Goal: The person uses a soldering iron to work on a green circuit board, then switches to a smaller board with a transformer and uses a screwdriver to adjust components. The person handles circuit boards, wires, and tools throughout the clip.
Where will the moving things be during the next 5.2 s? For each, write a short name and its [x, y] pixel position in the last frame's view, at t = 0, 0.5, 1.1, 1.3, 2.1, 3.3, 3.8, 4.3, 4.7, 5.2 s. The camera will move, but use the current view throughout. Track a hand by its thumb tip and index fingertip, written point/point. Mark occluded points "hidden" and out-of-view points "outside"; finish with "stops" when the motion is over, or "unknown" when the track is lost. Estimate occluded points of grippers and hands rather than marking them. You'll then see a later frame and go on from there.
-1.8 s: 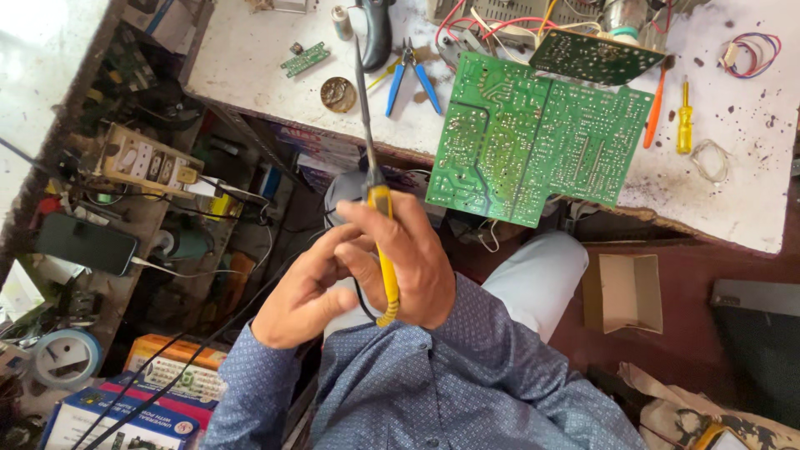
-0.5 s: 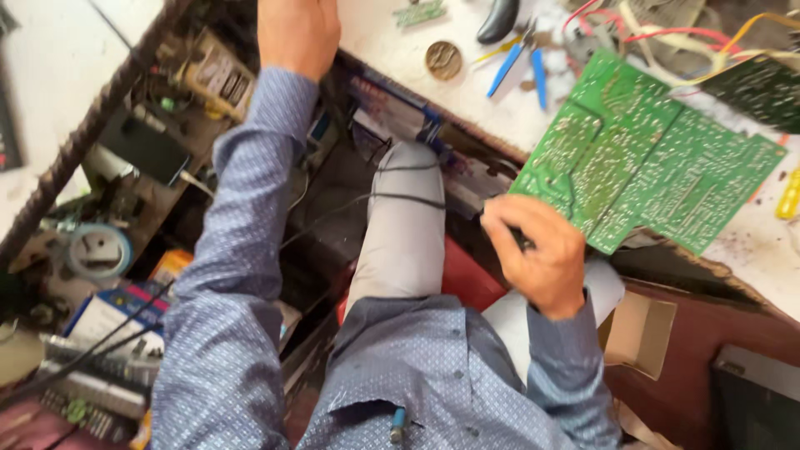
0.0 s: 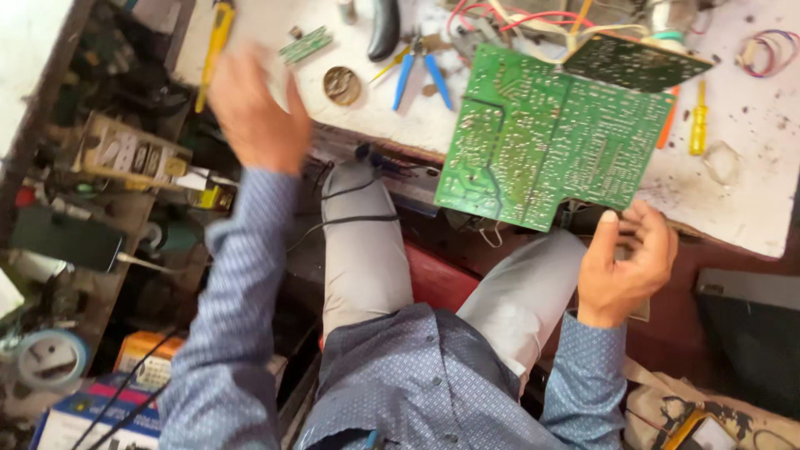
large green and brown circuit board: [550, 138] [555, 153] [615, 251] [581, 247] [522, 201] [546, 215] [565, 170] [559, 165] stops
black flyback transformer: [472, 37] [472, 37] [472, 37] [472, 37] [472, 37] [472, 37] [472, 37] [472, 37] [461, 35] [434, 61]
orange toothbrush: [669, 115] [669, 115] [669, 115] [669, 115] [669, 115] [669, 115] [669, 115] [669, 115] [669, 115] [676, 97]
left hand: [293, 76]/[268, 59] [460, 96]/[475, 111] [481, 186]/[486, 214] [488, 177]/[491, 204] [466, 233]/[481, 186] [455, 233]/[491, 204] [483, 207]/[512, 171] [435, 99]/[471, 48] [447, 60]/[472, 10] [412, 67]/[433, 8]
right hand: [612, 215]/[632, 203] [613, 198]/[618, 194] [765, 348]/[722, 237] [708, 340]/[677, 248] [587, 272]/[571, 252] [634, 236]/[643, 197] [560, 246]/[610, 212] [569, 228]/[603, 207] [657, 214]/[680, 206] [668, 123]/[673, 136]

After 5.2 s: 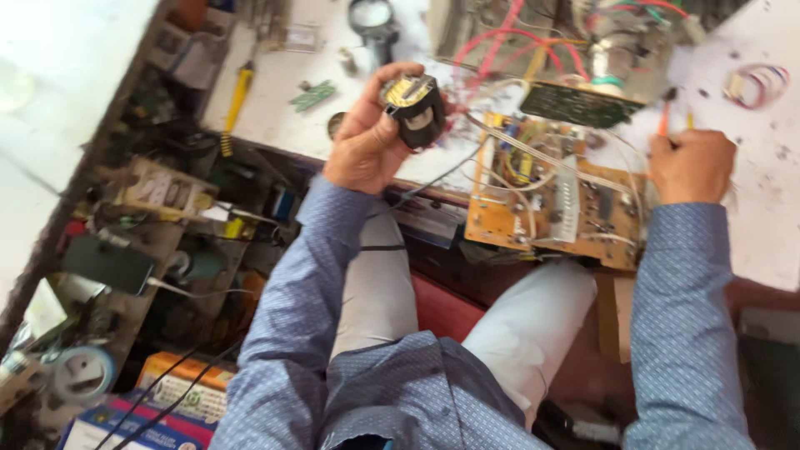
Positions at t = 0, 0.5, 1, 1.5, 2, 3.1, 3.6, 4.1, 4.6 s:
black flyback transformer: [414, 109] [448, 150] [460, 161] [466, 179] [471, 176] [436, 122] [439, 125] [447, 142] [453, 135]
orange toothbrush: [664, 119] [778, 179] [492, 204] [496, 192] [562, 156] [505, 175] [464, 127] [514, 148] [557, 150]
left hand: [392, 117]/[410, 65] [474, 180]/[451, 119] [457, 192]/[472, 133] [471, 207]/[479, 150] [472, 213]/[485, 152] [454, 146]/[440, 102] [454, 157]/[442, 99] [456, 171]/[448, 116] [465, 165]/[447, 107]
right hand: [660, 142]/[668, 154] [754, 192]/[725, 201] [529, 221]/[541, 215] [540, 188]/[554, 216] [557, 203]/[578, 236] [516, 189]/[527, 188] [470, 158]/[477, 156] [501, 170]/[519, 202] [547, 178]/[556, 186]

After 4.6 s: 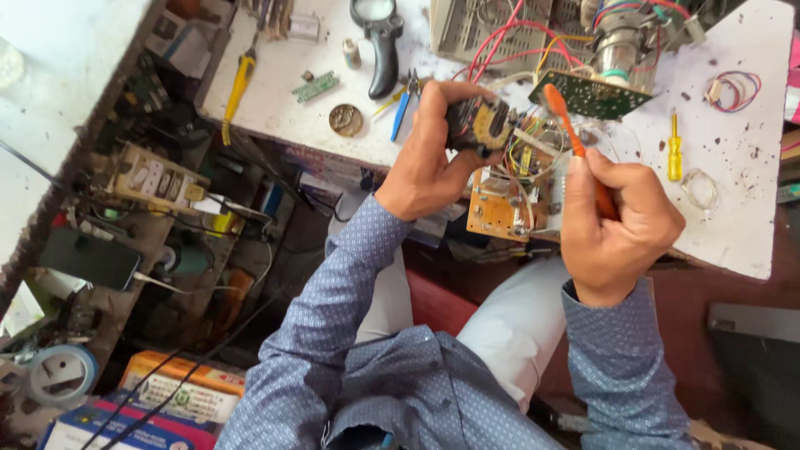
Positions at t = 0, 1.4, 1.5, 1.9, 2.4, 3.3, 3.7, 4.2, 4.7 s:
yellow soldering iron: [246, 67] [246, 67] [246, 67] [226, 79] [398, 147] [412, 158] [557, 217] [527, 196] [531, 202]
black flyback transformer: [481, 124] [458, 104] [458, 106] [440, 122] [455, 116] [452, 113] [440, 109] [437, 109] [442, 114]
orange toothbrush: [576, 144] [644, 141] stops
left hand: [486, 155]/[476, 96] [470, 127]/[437, 79] [470, 124]/[441, 86] [454, 143]/[432, 105] [459, 131]/[441, 90] [437, 144]/[439, 87] [457, 130]/[435, 91] [454, 129]/[431, 91] [462, 134]/[436, 90]
right hand: [569, 168]/[576, 177] [452, 184]/[447, 173] [347, 189]/[323, 164] [217, 127]/[206, 103] [386, 140]/[380, 127] [432, 161]/[417, 145] [579, 219]/[567, 210] [537, 200]/[534, 184] [545, 202]/[536, 196]

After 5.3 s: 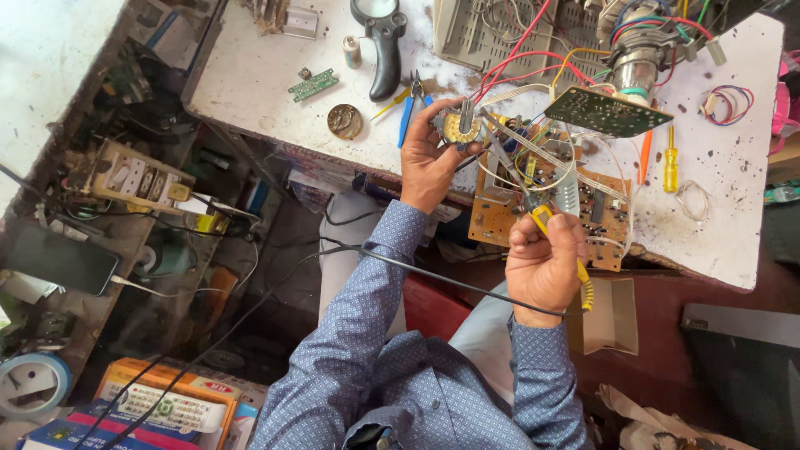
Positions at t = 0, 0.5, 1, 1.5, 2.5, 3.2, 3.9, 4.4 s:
yellow soldering iron: [542, 217] [542, 223] [542, 223] [540, 228] [539, 228] [528, 209] stops
right hand: [562, 222]/[552, 222] [560, 226]/[552, 223] [561, 228]/[553, 226] [559, 232]/[549, 226] [557, 231]/[548, 228] [550, 210]/[538, 210] stops

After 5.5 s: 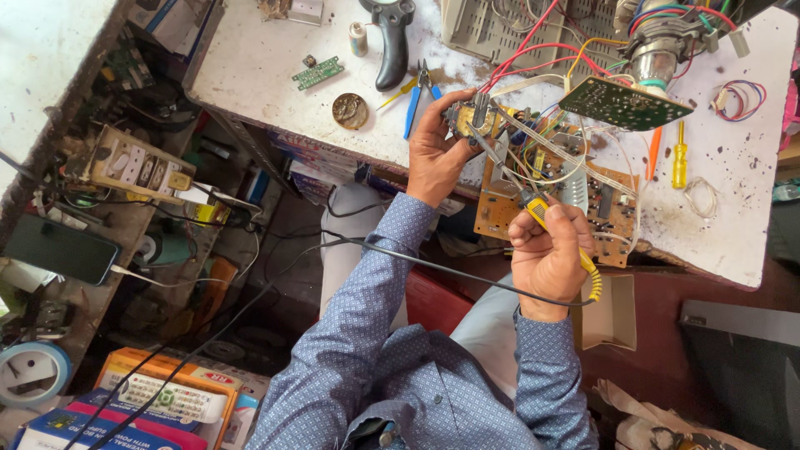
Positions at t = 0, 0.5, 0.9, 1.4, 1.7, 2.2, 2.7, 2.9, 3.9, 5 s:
yellow soldering iron: [539, 210] [548, 221] [545, 223] [543, 224] [546, 222] [275, 107] [268, 95] stops
black flyback transformer: [475, 119] [475, 119] [475, 119] [474, 120] [477, 120] [478, 118] [447, 134] [462, 129] [467, 117] [473, 119]
orange toothbrush: [654, 153] [654, 153] [654, 153] [654, 153] [654, 153] [654, 153] [654, 153] [654, 153] [528, 190] [527, 134]
left hand: [488, 142]/[468, 94] [487, 141]/[469, 93] [488, 141]/[469, 93] [488, 141]/[468, 95] [485, 142]/[467, 96] [486, 141]/[470, 99] [464, 152]/[443, 113] [480, 146]/[458, 108] [482, 138]/[465, 90] [470, 136]/[460, 97]
right hand: [559, 212]/[547, 207] [570, 222]/[558, 215] [565, 225]/[553, 218] [563, 226]/[552, 220] [564, 220]/[556, 215] [262, 133]/[255, 95] [257, 196]/[250, 152] [575, 219]/[579, 215] [543, 214]/[550, 196] [517, 176]/[519, 150]

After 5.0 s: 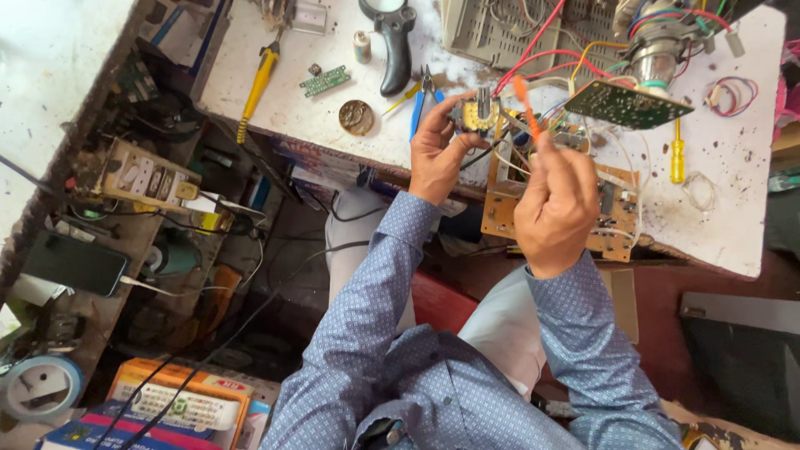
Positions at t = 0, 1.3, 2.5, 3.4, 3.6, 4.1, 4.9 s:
large green and brown circuit board: [569, 190] [569, 190] [575, 200] [572, 200] [571, 199] [571, 196] [577, 203]
orange toothbrush: [534, 127] [535, 242] [513, 235] [535, 259] [528, 235] [532, 243] [573, 279]
left hand: [476, 132]/[465, 94] [466, 199]/[465, 188] [488, 223]/[493, 227] [484, 223]/[488, 228] [485, 224]/[488, 228] [482, 223]/[485, 228] [506, 327]/[501, 304]
right hand: [525, 169]/[527, 143] [545, 255]/[548, 240] [522, 245]/[524, 237] [542, 267]/[546, 255] [527, 261]/[534, 244] [530, 259]/[535, 244] [574, 293]/[569, 279]

